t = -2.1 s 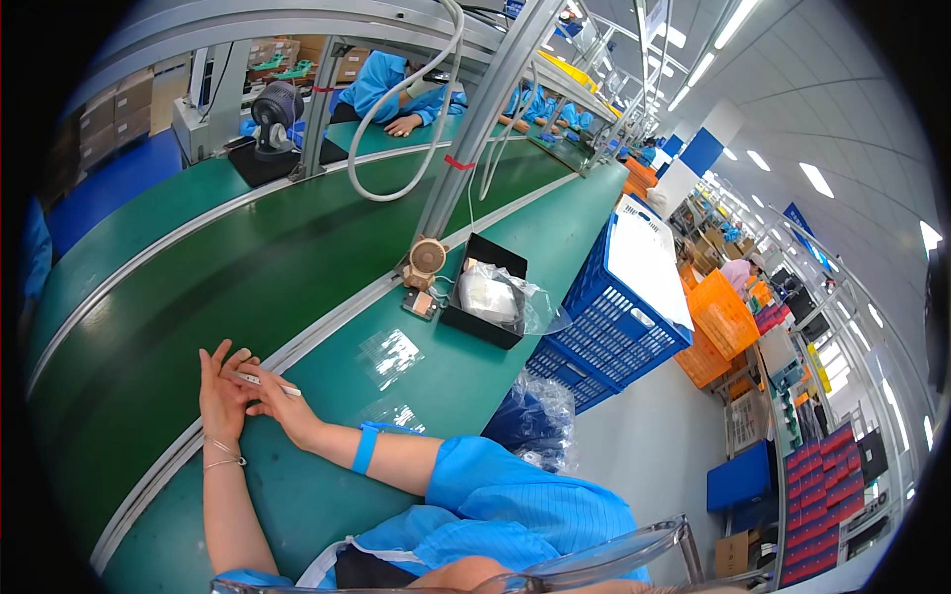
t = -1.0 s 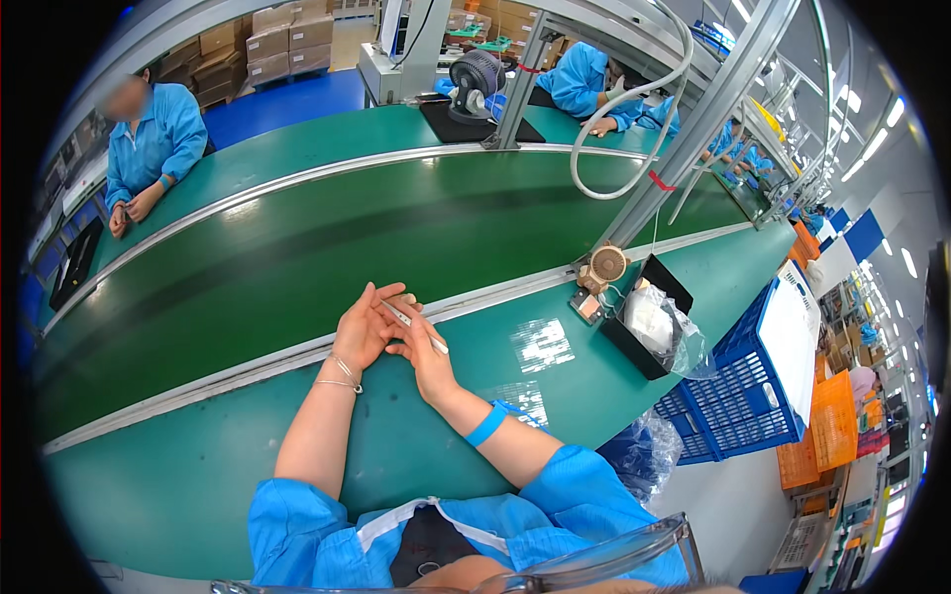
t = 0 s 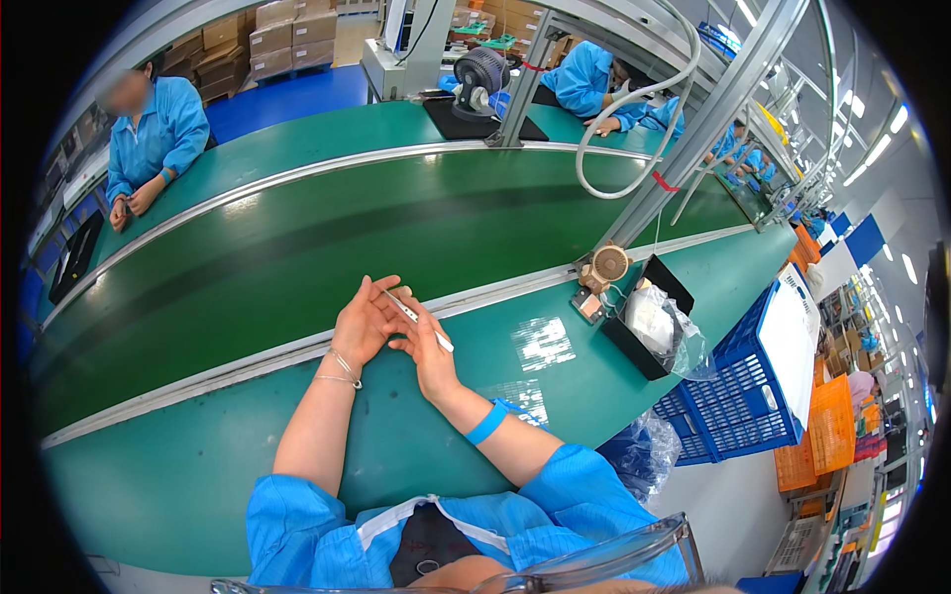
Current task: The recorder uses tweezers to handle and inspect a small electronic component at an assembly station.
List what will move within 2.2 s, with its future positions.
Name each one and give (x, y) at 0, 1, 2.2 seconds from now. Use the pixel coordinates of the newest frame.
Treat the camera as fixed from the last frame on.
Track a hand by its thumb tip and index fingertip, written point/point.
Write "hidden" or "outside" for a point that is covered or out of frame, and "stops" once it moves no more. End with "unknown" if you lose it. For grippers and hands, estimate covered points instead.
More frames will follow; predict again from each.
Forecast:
metal tweezers: (415, 316) hidden (408, 353)
left hand: (367, 279)/(397, 282) (352, 273)/(360, 301) (389, 290)/(395, 286)

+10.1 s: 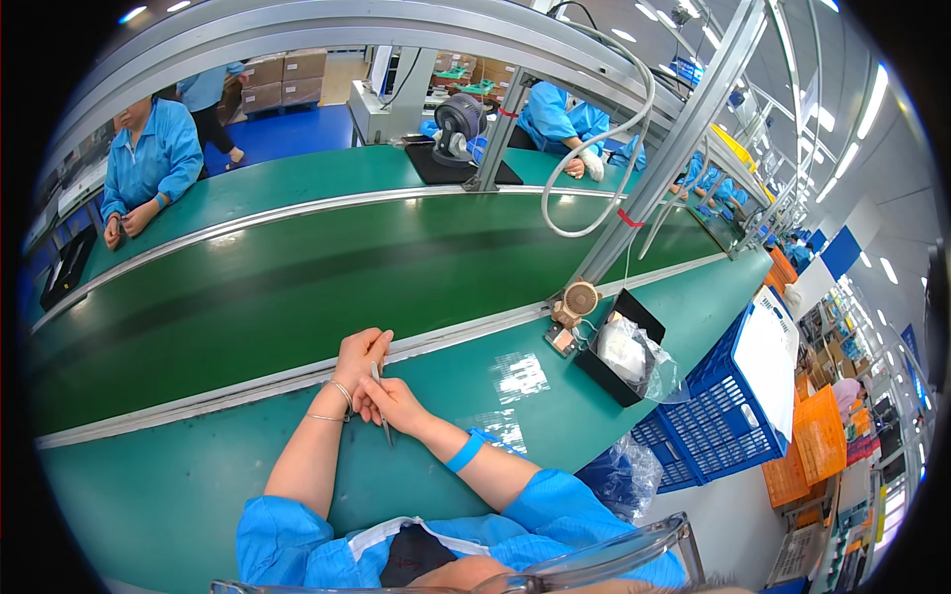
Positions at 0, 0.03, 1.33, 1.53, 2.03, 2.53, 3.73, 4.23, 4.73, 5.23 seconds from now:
right hand: (363, 379)/(357, 410) (363, 379)/(357, 410) (357, 371)/(345, 412) (358, 370)/(345, 412) (360, 389)/(358, 412) (387, 358)/(373, 397) (390, 350)/(378, 390) (388, 354)/(375, 393) stops

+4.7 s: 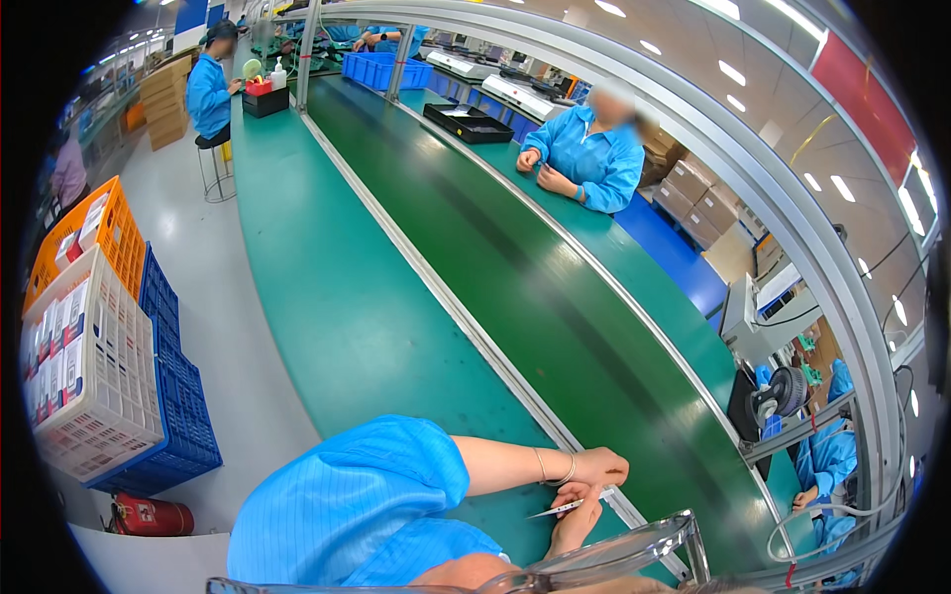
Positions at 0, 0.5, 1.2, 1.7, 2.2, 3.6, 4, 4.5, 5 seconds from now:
left hand: (624, 481)/(618, 482) (616, 483)/(621, 485) (603, 469)/(604, 474) (607, 465)/(605, 470) (609, 466)/(604, 472) (660, 403)/(664, 419) (675, 466)/(678, 481) (536, 518)/(559, 507) (540, 487)/(549, 491)
right hand: (603, 486)/(563, 492) (600, 488)/(560, 493) (583, 478)/(544, 483) (582, 475)/(543, 480) (583, 476)/(543, 482) (597, 482)/(554, 488) stops

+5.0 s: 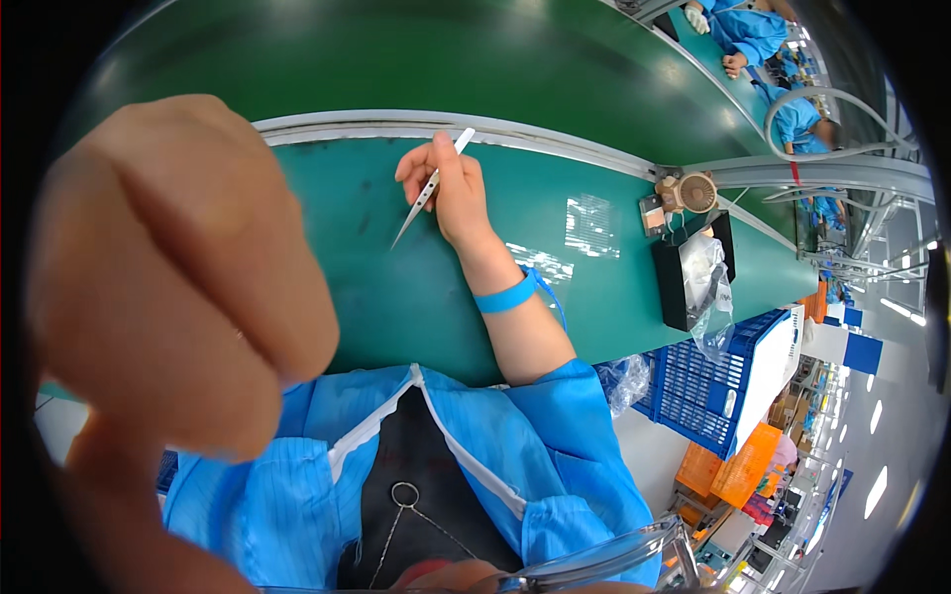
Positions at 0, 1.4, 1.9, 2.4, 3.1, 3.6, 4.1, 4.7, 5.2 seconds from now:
metal tweezers: (432, 184) (426, 189) (427, 187) (429, 186) (421, 183) (418, 192) (408, 182) (403, 189) (417, 188)
left hand: (153, 518)/(175, 474) (452, 418)/(540, 429) (481, 513)/(564, 531) (467, 550)/(569, 526) (455, 505)/(542, 491) (524, 250)/(555, 202) (389, 515)/(400, 482) outside/(431, 570) (400, 535)/(414, 507)
right hand: (448, 134)/(402, 179) (440, 139)/(398, 185) (441, 135)/(396, 183) (442, 135)/(398, 183) (433, 134)/(390, 182) (430, 140)/(387, 177) (416, 138)/(381, 184) (410, 140)/(376, 189) (427, 142)/(391, 188)

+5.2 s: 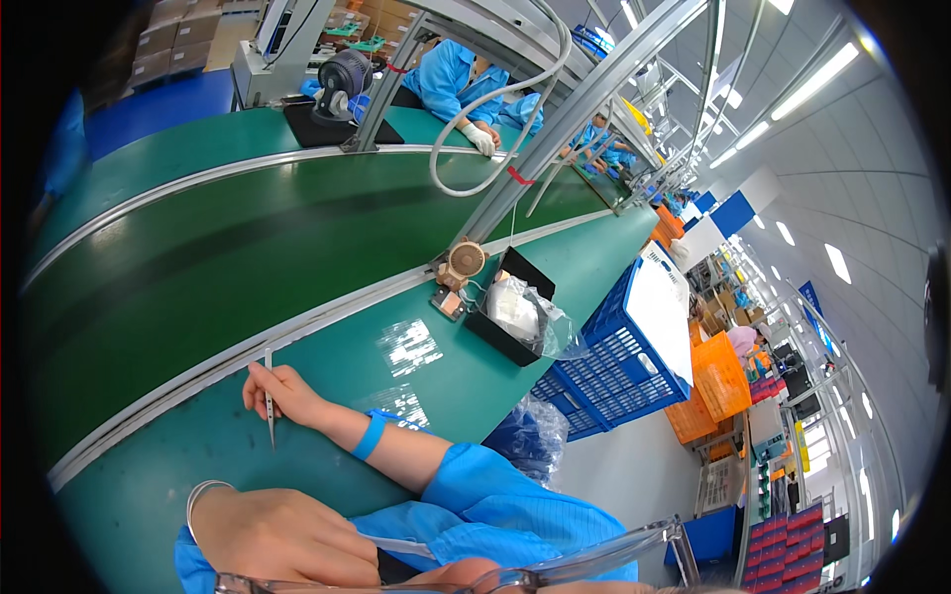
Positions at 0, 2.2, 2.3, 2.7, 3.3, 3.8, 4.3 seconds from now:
left hand: outside/(340, 578) outside outside outside/(306, 592) outside outside outside

